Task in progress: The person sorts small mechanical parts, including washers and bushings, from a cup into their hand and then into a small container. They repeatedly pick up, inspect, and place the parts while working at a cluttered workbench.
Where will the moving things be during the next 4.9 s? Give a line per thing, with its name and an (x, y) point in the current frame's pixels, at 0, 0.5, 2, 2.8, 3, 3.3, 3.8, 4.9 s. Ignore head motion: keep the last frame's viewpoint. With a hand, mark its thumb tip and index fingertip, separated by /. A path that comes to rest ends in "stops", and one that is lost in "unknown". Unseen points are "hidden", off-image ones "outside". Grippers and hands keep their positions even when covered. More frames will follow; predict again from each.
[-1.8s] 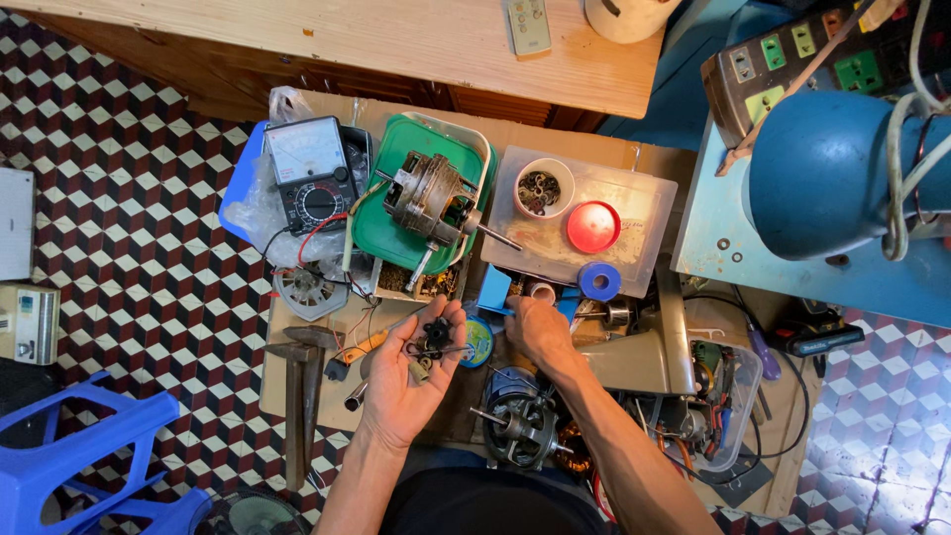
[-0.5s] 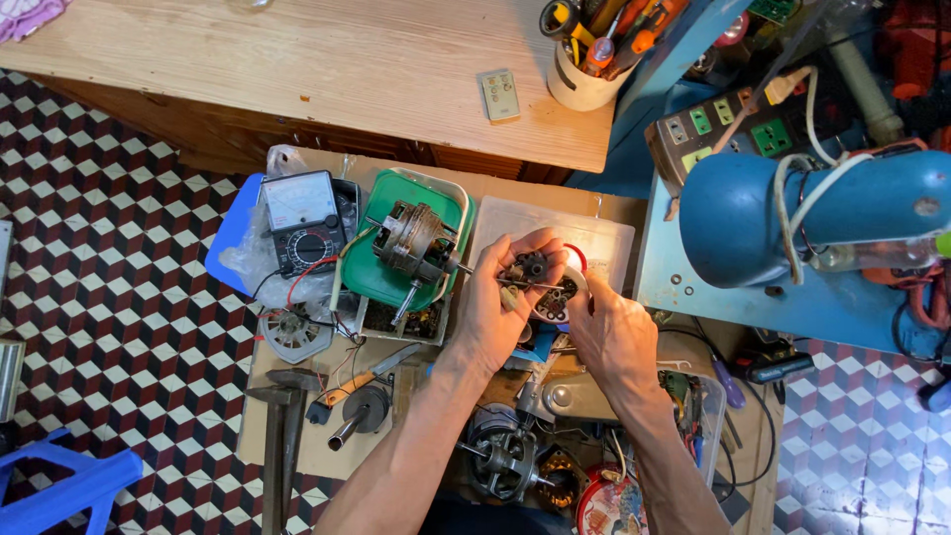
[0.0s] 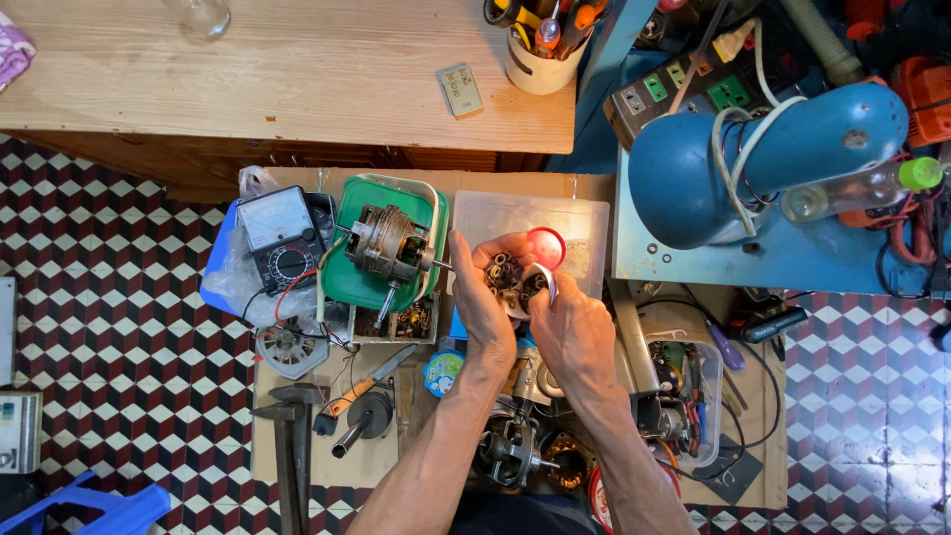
small white plastic cup: (532, 290) (541, 294) (506, 235) (493, 229) (492, 234) (501, 241) (515, 248) (493, 224)
small brass bushing: hidden hidden hidden hidden hidden (618, 359) (629, 416) (608, 441)
left hand: (449, 240)/(517, 243) (455, 237)/(529, 234) (429, 181)/(499, 166) (391, 202)/(460, 167) (387, 235)/(454, 199) (528, 261)/(502, 190) (527, 263)/(532, 202) (595, 458)/(604, 430)
right hand: (543, 291)/(548, 285) (558, 291)/(557, 290) (517, 236)/(521, 246) (502, 224)/(508, 215) (549, 234)/(547, 228) (670, 297)/(620, 289) (718, 382)/(644, 337) (625, 458)/(610, 438)

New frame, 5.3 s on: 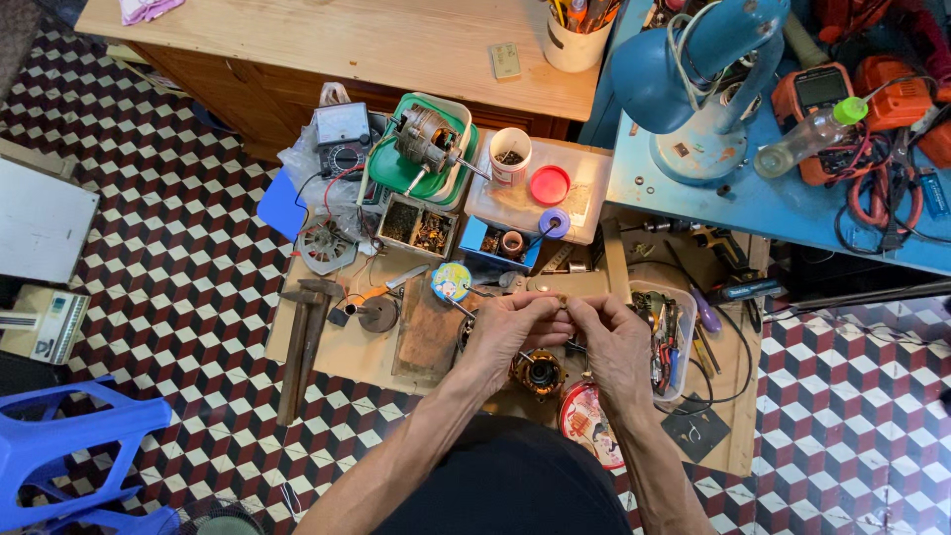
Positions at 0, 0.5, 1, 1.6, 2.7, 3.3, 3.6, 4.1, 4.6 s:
small brass bushing: (563, 302) (546, 288) (497, 264) (447, 241) (375, 282) (391, 260) (439, 243) (514, 223) (544, 227)
crumpled white tissue: hidden hidden hidden hidden hidden (472, 239) (489, 245) (544, 250) (577, 233)
left hand: (550, 299)/(561, 299) (536, 287)/(548, 286) (515, 277)/(532, 277) (434, 239)/(448, 237) (361, 286)/(380, 277) (374, 265)/(393, 256) (426, 244)/(446, 240) (496, 226)/(508, 217) (525, 227)/(541, 223)
right hand: (578, 302)/(569, 306) (556, 290)/(554, 291) (536, 282)/(532, 282) (629, 303)/(638, 291) (504, 283)/(512, 288) (493, 234)/(495, 247) (506, 252)/(515, 227) (550, 257)/(555, 231) (582, 241)/(588, 222)

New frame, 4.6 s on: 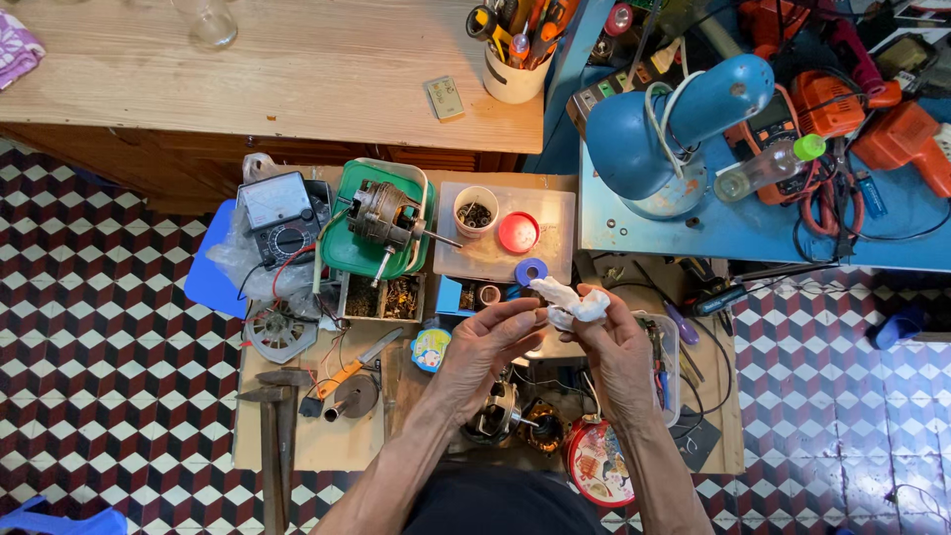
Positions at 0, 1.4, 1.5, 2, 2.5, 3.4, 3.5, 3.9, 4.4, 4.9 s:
crumpled white tissue: (571, 305) (552, 309) (558, 310) (558, 307) (562, 310) (570, 317) (567, 325) (559, 354) stops
left hand: (522, 317)/(534, 304) (517, 305)/(530, 299) (517, 303)/(529, 301) (533, 303)/(539, 289) (543, 300)/(543, 281) (533, 292)/(542, 288) (540, 299)/(547, 293) (544, 312)/(551, 297) (551, 312)/(557, 304) (549, 322)/(553, 312)
right hand: (580, 316)/(579, 289) (545, 312)/(549, 301) (540, 310)/(544, 297) (545, 300)/(553, 287) (551, 294)/(547, 292) (547, 310)/(553, 299) (553, 308)/(552, 302) (567, 311)/(555, 306) (569, 314)/(557, 313) (575, 317)/(561, 315)

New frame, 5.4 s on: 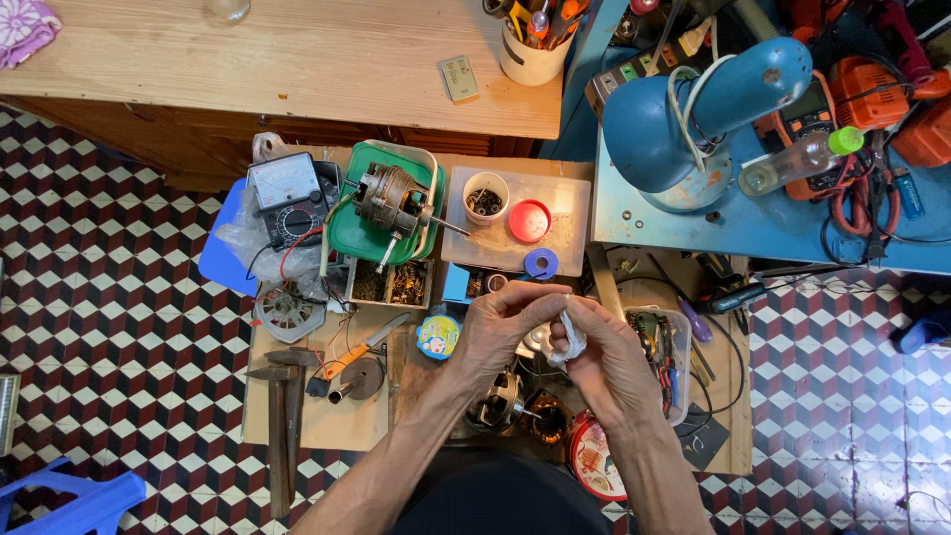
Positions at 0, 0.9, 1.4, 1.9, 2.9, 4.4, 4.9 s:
small brass bushing: hidden (545, 283) (539, 276) (541, 281) (545, 289) (574, 299) hidden
crumpled white tissue: (569, 339) (571, 327) (561, 289) (610, 268) (559, 296) (575, 333) (573, 341)
left hand: (553, 307)/(562, 295) (528, 286)/(545, 277) (522, 277)/(541, 271) (530, 284)/(542, 278) (553, 300)/(549, 257) (576, 307)/(563, 244) (573, 308)/(562, 262)
right hand: (579, 305)/(565, 304) (589, 293)/(572, 292) (571, 288)/(567, 278) (546, 281)/(549, 267) (564, 298)/(559, 292) (591, 297)/(583, 291) (586, 299)/(570, 293)

